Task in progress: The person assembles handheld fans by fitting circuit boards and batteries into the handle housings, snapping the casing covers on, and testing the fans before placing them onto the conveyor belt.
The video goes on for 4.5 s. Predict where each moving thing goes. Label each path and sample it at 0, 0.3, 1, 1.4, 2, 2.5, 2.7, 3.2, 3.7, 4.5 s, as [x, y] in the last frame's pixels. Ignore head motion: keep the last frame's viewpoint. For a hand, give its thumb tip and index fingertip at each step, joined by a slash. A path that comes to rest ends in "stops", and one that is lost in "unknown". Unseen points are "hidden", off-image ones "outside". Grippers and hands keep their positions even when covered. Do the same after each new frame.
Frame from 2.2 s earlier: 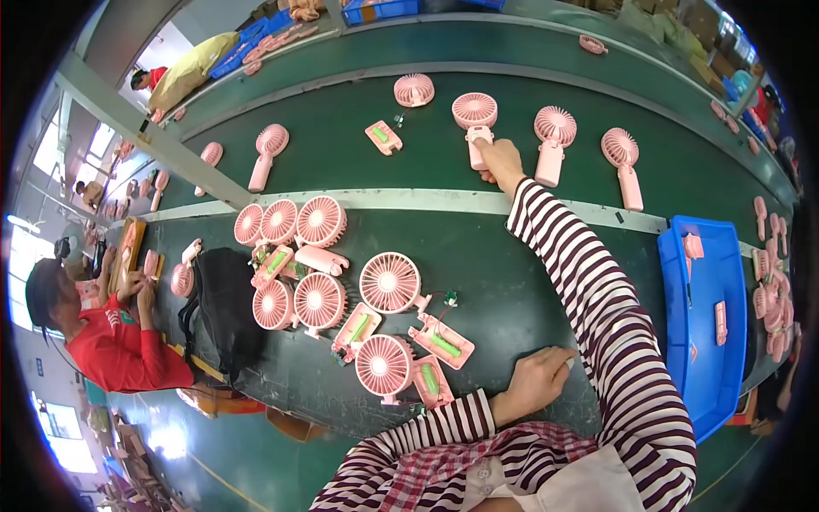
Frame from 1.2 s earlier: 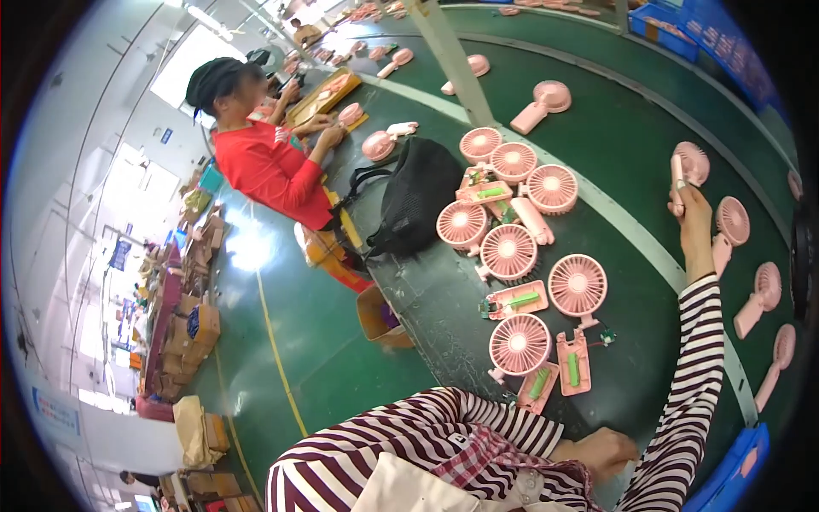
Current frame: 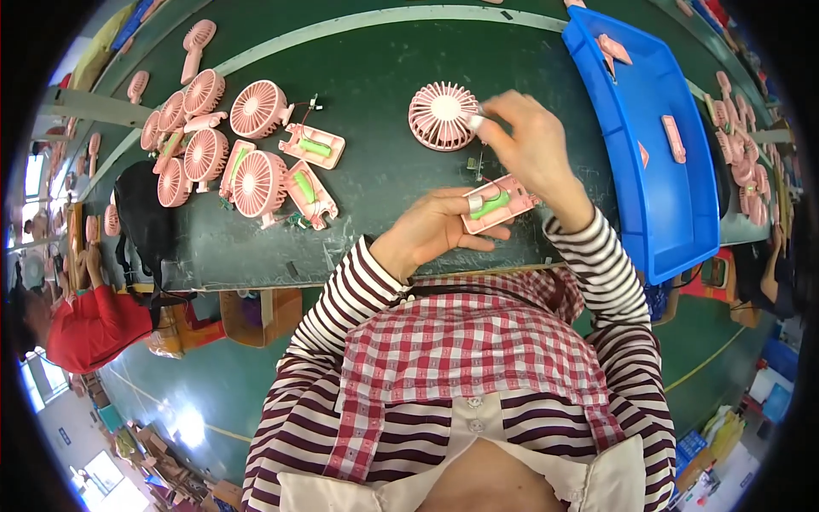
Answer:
round pink fan head: [444, 115] [440, 101] [433, 66] [461, 79] [469, 92] [474, 96] [469, 97] [440, 90] [458, 116] [437, 98]
pink handle housing with green battery: [495, 204] [486, 217] [485, 208] [444, 179] [445, 184] [449, 189] [448, 186] [435, 181] [444, 212] [451, 190]
small green circuit board: [475, 165] [473, 167] [468, 172] [477, 190] [488, 183] [492, 188] [483, 185] [454, 173] [433, 166] [449, 179]
left hand: [476, 192]/[501, 195] [465, 223]/[484, 215] [454, 153]/[508, 186] [458, 166]/[473, 159] [470, 168]/[464, 156] [476, 171]/[472, 157] [471, 156]/[467, 160] [433, 128]/[446, 142] [450, 161]/[462, 166] [436, 141]/[458, 143]
right hand: [481, 129]/[487, 106] [442, 135]/[449, 76] [478, 71]/[435, 64] [513, 97]/[473, 78] [499, 107]/[481, 83] [500, 112]/[484, 87] [491, 112]/[480, 86] [474, 168]/[475, 148] [460, 173]/[454, 152] [472, 185]/[473, 177]

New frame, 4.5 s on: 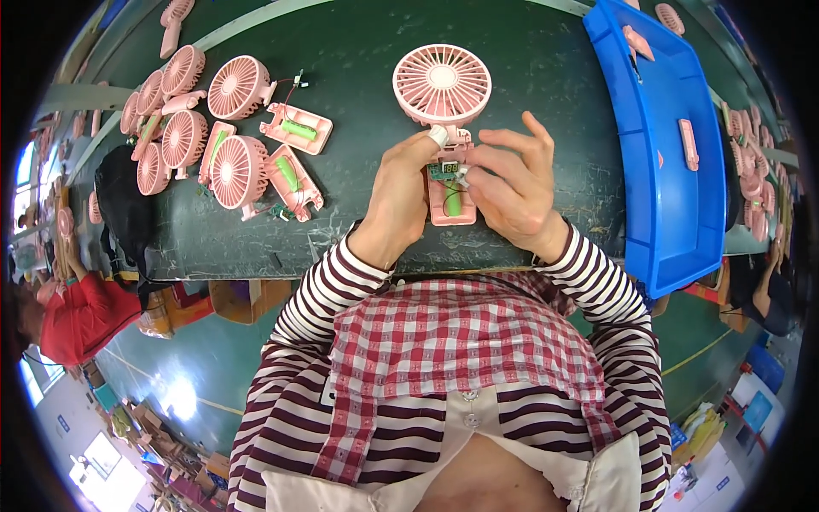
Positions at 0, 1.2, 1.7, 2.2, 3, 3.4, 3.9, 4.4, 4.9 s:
round pink fan head: [442, 84] [451, 100] [452, 102] [451, 105] [456, 109] [459, 105] [461, 85] [462, 88] [433, 79]
pink handle housing with green battery: [450, 186] [456, 192] [457, 196] [461, 201] [463, 205] [467, 204] [472, 175] [471, 179] [459, 168]
small green circuit board: [448, 170] [461, 145] [459, 151] [459, 162] [463, 169] hidden hidden hidden [457, 140]
left hand: [437, 129]/[461, 132] [434, 130]/[463, 133] [431, 135]/[459, 136] [439, 138]/[465, 144] [460, 166]/[471, 172] [462, 166]/[472, 164] [465, 140]/[474, 145] [469, 140]/[474, 146] [454, 134]/[460, 129]
right hand: [473, 181]/[476, 173] [490, 157]/[483, 145] [486, 158]/[479, 149] [491, 174]/[478, 158] [486, 182]/[486, 170] [477, 171]/[476, 156] [493, 139]/[482, 133] [491, 144]/[489, 141] [489, 149]/[490, 124]

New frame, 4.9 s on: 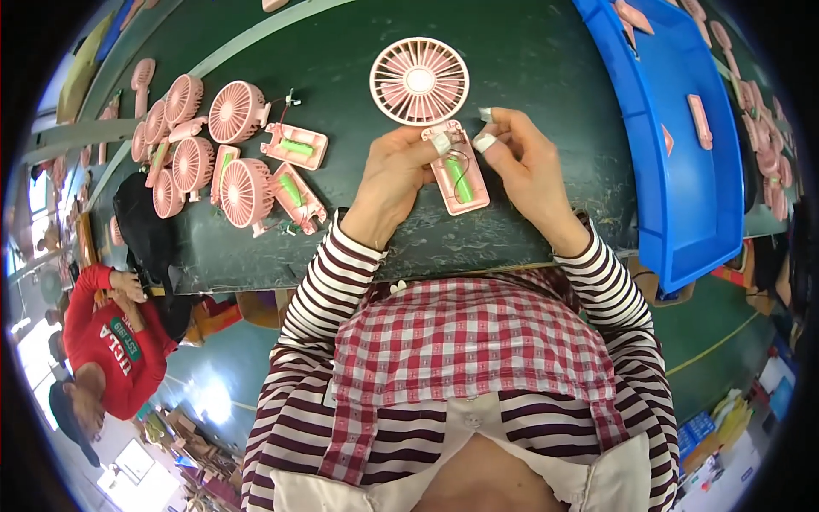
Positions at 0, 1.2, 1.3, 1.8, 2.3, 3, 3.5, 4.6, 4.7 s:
round pink fan head: [418, 82] [425, 90] [429, 92] [430, 99] [418, 110] stops
pink handle housing with green battery: [456, 169] [453, 184] [456, 186] [461, 191] [459, 203] [457, 197] [450, 193] [459, 193] [458, 193]
small green circuit board: [450, 141] [448, 159] [451, 160] hidden hidden hidden hidden hidden hidden
pink handle cover: hidden hidden [659, 130] [672, 112] [462, 167] [469, 184] [454, 185] [460, 190] [460, 189]
left hand: [446, 135]/[453, 130] [440, 146]/[454, 137] [441, 149]/[457, 140] [449, 154]/[461, 152] [441, 166]/[454, 156] [426, 136]/[461, 147] [413, 130]/[456, 141] [439, 143]/[457, 144] [438, 144]/[456, 144]
right hand: [484, 147]/[482, 121] [650, 133]/[651, 115] [677, 140]/[679, 117] [673, 129]/[692, 87] [484, 196]/[482, 142] [484, 214]/[490, 157] [471, 211]/[471, 160] [464, 188]/[472, 217] [463, 187]/[470, 217]

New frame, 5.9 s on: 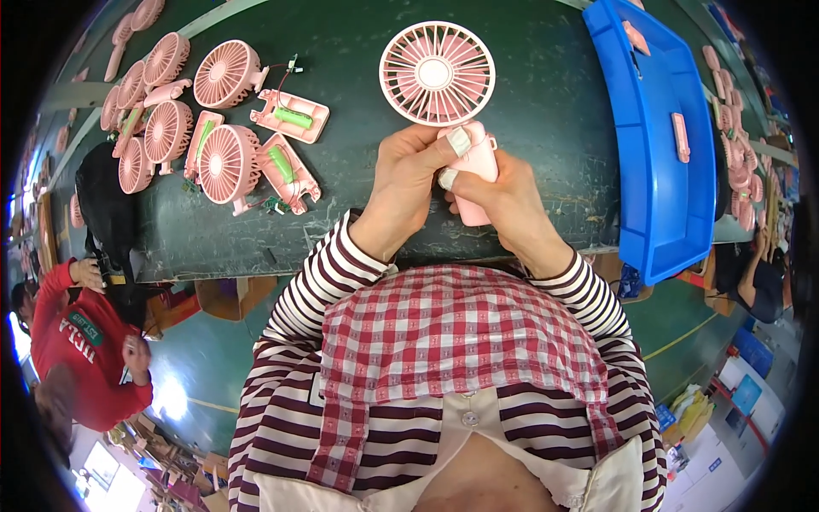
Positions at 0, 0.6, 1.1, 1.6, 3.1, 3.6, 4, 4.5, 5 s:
round pink fan head: [436, 73] [436, 63] [433, 26] outside outside outside hidden hidden hidden
pink handle housing with green battery: [470, 178] [468, 163] [472, 122] outside outside outside hidden hidden hidden
pink handle cover: [472, 173] [472, 157] [475, 117] outside outside outside hidden hidden hidden
round pink fan head: hidden outside outside outside outside [368, 105] [614, 155] [667, 135] [570, 95]
pink handle housing with green battery: hidden hidden hidden hidden hidden [435, 34] [515, 147] [532, 153] [482, 175]
small green circuit board: hidden hidden hidden outside hidden [409, 36] [492, 76] [587, 148] [492, 166]
left hand: [464, 133]/[475, 128] [465, 136]/[476, 120] [444, 83]/[459, 83] [468, 98]/[469, 94] outside [313, 70]/[375, 63] [473, 148]/[486, 117] [506, 155]/[501, 136] [459, 124]/[497, 151]
right hand: [447, 177]/[452, 166] [451, 165]/[449, 152] [464, 117]/[449, 102] outside [364, 24]/outside [397, 139]/[413, 64] [596, 173]/[606, 143] [654, 147]/[615, 100] [590, 110]/[529, 89]

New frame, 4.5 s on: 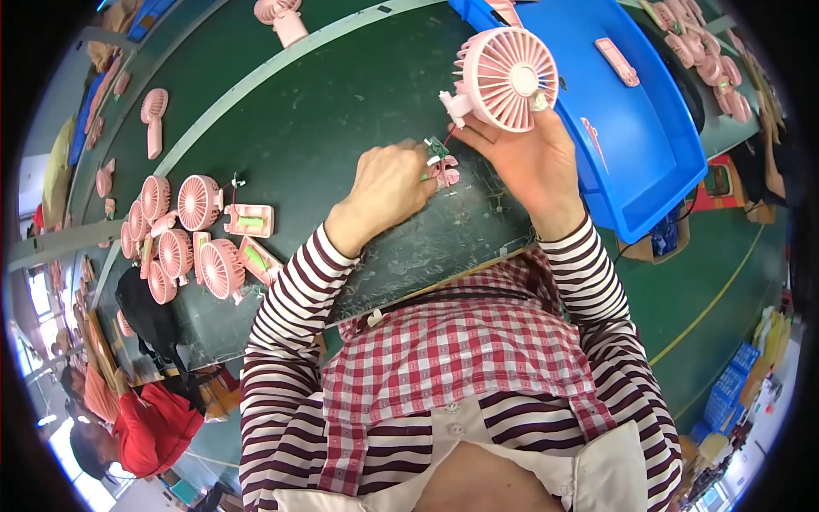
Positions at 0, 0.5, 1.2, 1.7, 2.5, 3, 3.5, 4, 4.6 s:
round pink fan head: [507, 79] [359, 129] [294, 143] [265, 146] [269, 152] [291, 138] [295, 112] [340, 141] [320, 150]
pink handle housing with green battery: [440, 169] [362, 222] [317, 246] [317, 246] [317, 246] [317, 246] [361, 214] [326, 226] [328, 234]
small green circuit board: [436, 150] [358, 214] [328, 228] hidden hidden [339, 203] [350, 204] [372, 232] [377, 224]
left hand: [426, 180]/[418, 164] [352, 181]/[404, 184] [327, 177]/[340, 175] [306, 176]/[311, 170] [311, 178]/[319, 172] [323, 176]/[328, 169] [384, 219]/[364, 190] [358, 190]/[375, 182] [374, 195]/[375, 187]
right hand: [544, 95]/[492, 72] [449, 105]/[388, 122] [352, 134]/[354, 123] [338, 174]/[329, 161] [338, 176]/[327, 170] [338, 145]/[339, 133] [382, 108]/[340, 127] [411, 146]/[378, 151] [372, 158]/[364, 145]

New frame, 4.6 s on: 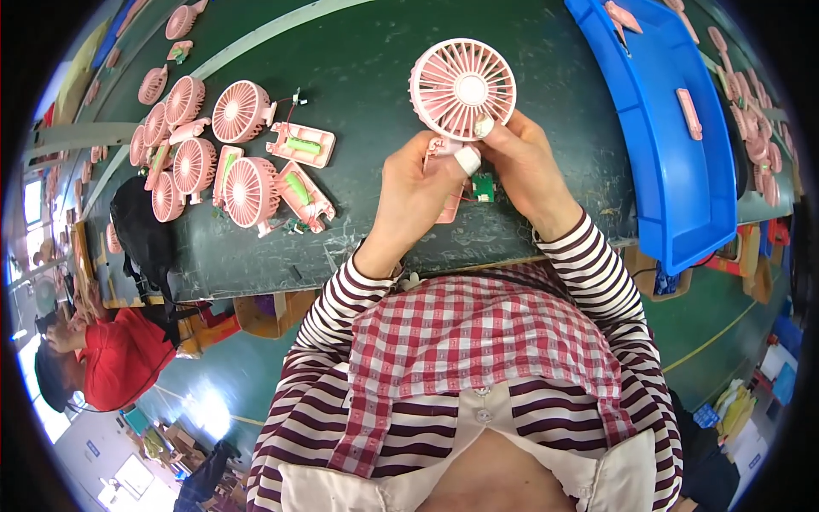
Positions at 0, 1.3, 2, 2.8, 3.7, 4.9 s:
round pink fan head: [463, 88] [460, 101] [461, 106] [429, 95] [438, 100] [439, 109]
pink handle housing with green battery: [445, 180] [434, 211] [433, 207] [448, 189] [444, 195] [447, 207]
small green circuit board: [482, 187] [422, 159] [437, 162] [450, 158] [455, 148] [454, 164]
left hand: [466, 156]/[465, 149] [438, 142]/[458, 155] [443, 152]/[466, 164] [428, 135]/[451, 137] [423, 131]/[458, 130] [450, 162]/[460, 164]
right hand: [482, 119]/[467, 103] [456, 162]/[443, 146] [466, 168]/[462, 161] [476, 158]/[467, 146] [488, 145]/[475, 137] [477, 171]/[470, 161]

